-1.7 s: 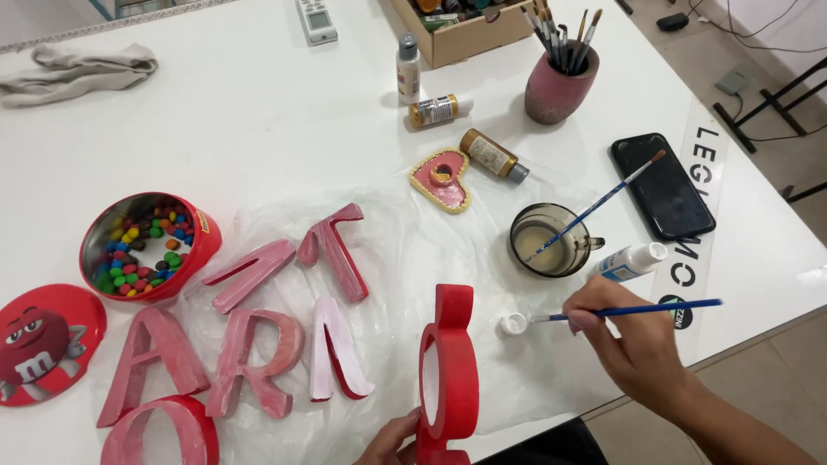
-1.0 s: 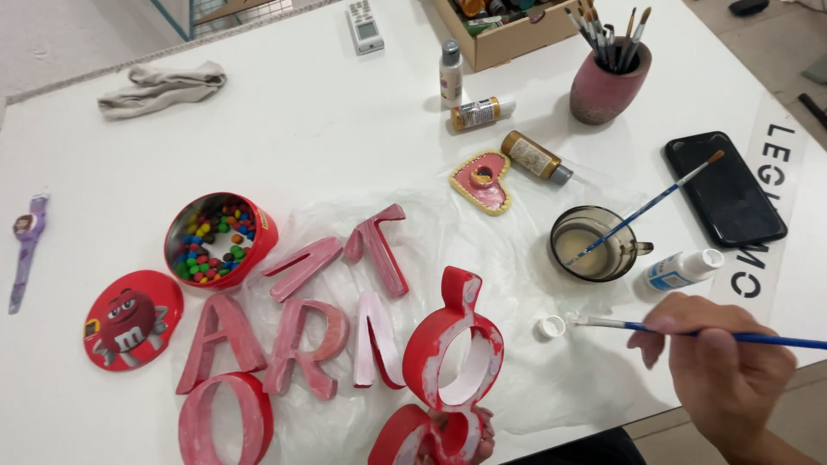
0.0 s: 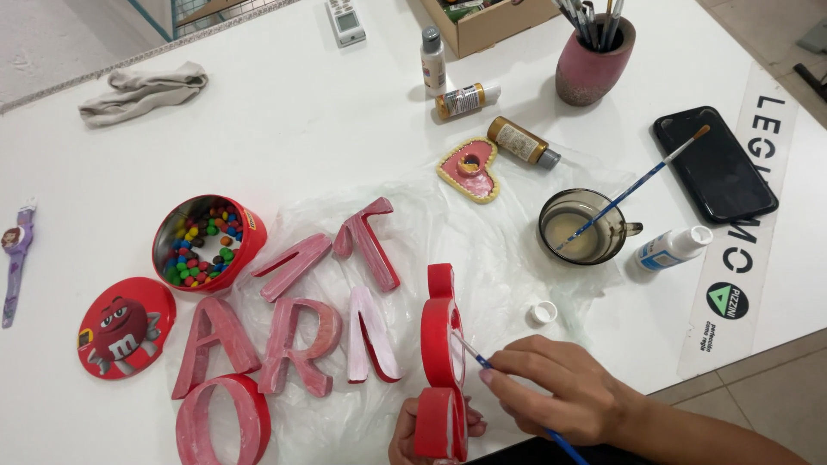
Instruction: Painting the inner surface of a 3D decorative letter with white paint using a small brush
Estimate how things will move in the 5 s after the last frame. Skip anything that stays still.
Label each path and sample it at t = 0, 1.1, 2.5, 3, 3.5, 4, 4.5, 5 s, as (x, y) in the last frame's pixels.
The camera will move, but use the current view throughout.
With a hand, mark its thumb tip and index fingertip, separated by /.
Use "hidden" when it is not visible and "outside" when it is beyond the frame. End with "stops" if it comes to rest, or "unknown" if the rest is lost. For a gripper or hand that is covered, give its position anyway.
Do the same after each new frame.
blue paintbrush with white-coated tip: (523, 400) (521, 391) (543, 377) (680, 303) (602, 297) (642, 289) (573, 391) (521, 403)
left hand: (458, 461)/(448, 411) (448, 417)/(454, 414) (451, 422)/(445, 414) (460, 431)/(448, 409) (454, 427)/(449, 411) (452, 420)/(451, 411) (438, 455)/(451, 400) (439, 440)/(441, 398)
right hand: (506, 396)/(489, 374) (502, 390)/(489, 363) (495, 345)/(488, 333) (607, 290)/(590, 286) (569, 298)/(571, 304) (598, 291)/(587, 304) (560, 387)/(525, 361) (496, 389)/(482, 360)

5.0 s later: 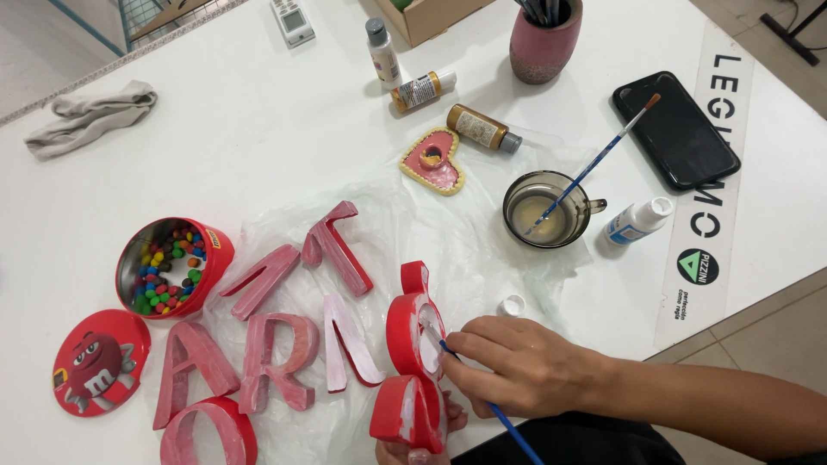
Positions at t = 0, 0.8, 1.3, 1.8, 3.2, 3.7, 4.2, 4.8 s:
red 3D letter g: (413, 362) (422, 363) (421, 364) (427, 376) (459, 344) (463, 341) (457, 347) (459, 346)
blue paintbrush with white-coated tip: (488, 402) (509, 392) (514, 379) (644, 329) (544, 393) (554, 381) (542, 363) (574, 321)
left hand: (422, 442)/(425, 396) (449, 443)/(433, 393) (431, 421)/(434, 394) (439, 421)/(428, 392) (465, 386)/(445, 394) (474, 392)/(449, 393) (461, 389)/(447, 397) (454, 387)/(448, 395)
right hand: (461, 391)/(448, 361) (464, 360)/(445, 350) (470, 353)/(451, 344) (592, 323)/(547, 332) (494, 381)/(479, 361) (490, 370)/(479, 355) (490, 361)/(479, 355) (516, 335)/(507, 327)

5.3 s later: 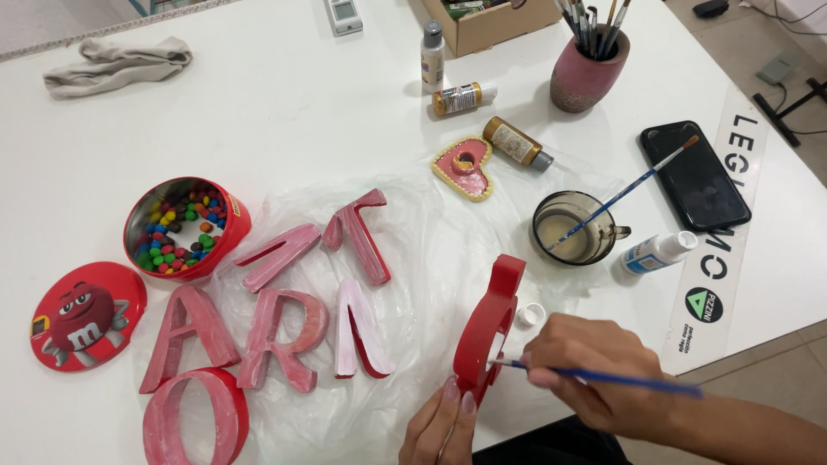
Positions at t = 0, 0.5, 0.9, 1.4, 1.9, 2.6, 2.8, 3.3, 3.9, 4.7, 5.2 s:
red 3D letter g: (482, 351) (484, 354) (483, 353) (476, 351) (476, 350) (468, 342) stops
blue paintbrush with white-coated tip: (592, 376) (527, 406) (532, 399) (689, 351) (618, 306) (593, 382) (576, 355) (567, 331) (566, 361) (554, 374) (545, 391)
left hand: (482, 392)/(469, 399) (469, 403)/(471, 402) (477, 400)/(472, 403) (465, 385)/(464, 396) (472, 391)/(464, 399) (484, 394)/(472, 383) (492, 402)/(481, 387) (480, 395)/(480, 393) (483, 400)/(476, 395) stops
right hand: (529, 375)/(532, 371) (508, 424)/(526, 403) (510, 414)/(530, 393) (625, 339)/(604, 337) (575, 305)/(565, 308) (538, 367)/(520, 339) (521, 348)/(510, 330) (519, 332)/(508, 327) (521, 348)/(514, 334) (511, 355)/(514, 336) (502, 363)/(512, 345)

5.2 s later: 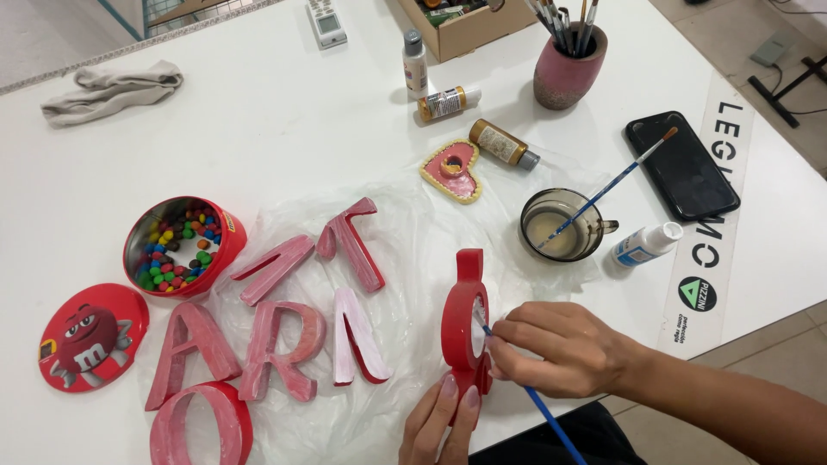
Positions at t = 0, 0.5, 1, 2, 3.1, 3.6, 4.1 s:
blue paintbrush with white-coated tip: (531, 390) (550, 386) (580, 380) (569, 339) (566, 325) (573, 328) (549, 390)
right hand: (489, 364)/(498, 346) (505, 365)/(506, 342) (525, 360)/(521, 335) (521, 341)/(516, 336) (521, 330)/(511, 335) (528, 332)/(514, 336) (513, 371)/(516, 347)

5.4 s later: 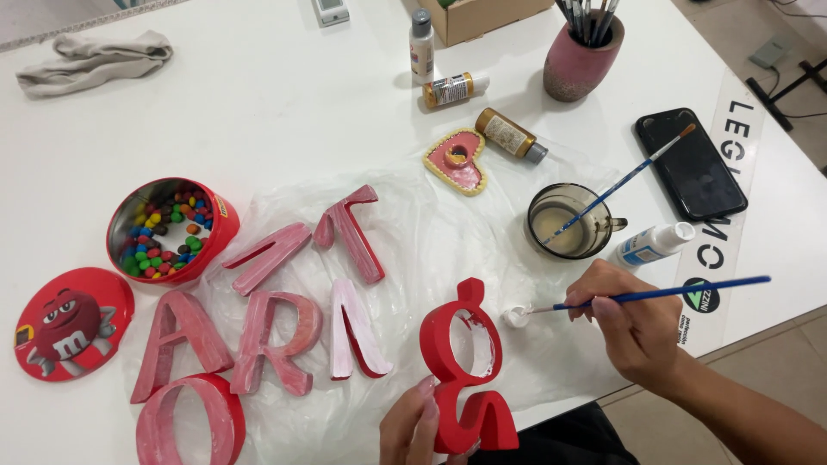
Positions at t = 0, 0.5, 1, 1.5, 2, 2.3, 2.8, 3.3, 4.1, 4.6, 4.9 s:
blue paintbrush with white-coated tip: (640, 296) (545, 394) (542, 393) (552, 395) (551, 351) (567, 388) (541, 401) (539, 395) (545, 392) (557, 398) (564, 397)
left hand: (478, 422)/(430, 399) (492, 430)/(461, 409) (494, 421)/(472, 407) (486, 413)/(479, 404) (493, 408)/(476, 404) (497, 433)/(477, 404) (496, 422)/(473, 405) (493, 434)/(479, 402) (493, 420)/(476, 402) (488, 430)/(476, 402) (490, 419)/(475, 404)
right hand: (601, 296)/(573, 299) (515, 381)/(505, 358) (498, 369)/(491, 354) (507, 369)/(506, 358) (502, 349)/(499, 338) (509, 366)/(505, 349) (488, 381)/(487, 359) (495, 385)/(492, 363) (502, 380)/(497, 358) (507, 384)/(498, 359) (514, 382)/(509, 356)

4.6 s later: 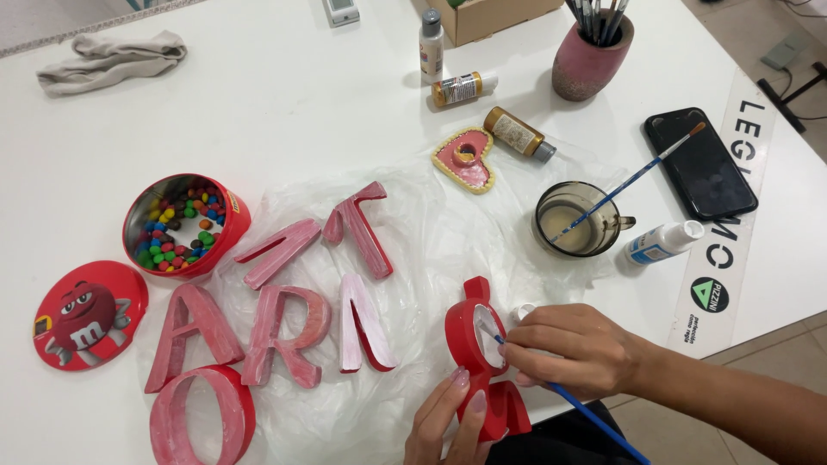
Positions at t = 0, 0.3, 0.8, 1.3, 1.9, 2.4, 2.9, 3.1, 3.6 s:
blue paintbrush with white-coated tip: (562, 393) (569, 392) (560, 391) (561, 384) (570, 347) (553, 392) (586, 367) (565, 359) (577, 319)
right hand: (513, 379)/(503, 354) (519, 377)/(515, 351) (512, 379)/(507, 351) (507, 364)/(501, 343) (510, 339)/(505, 322) (515, 380)/(509, 357) (526, 361)/(517, 342) (520, 355)/(515, 341) (518, 334)/(507, 331)

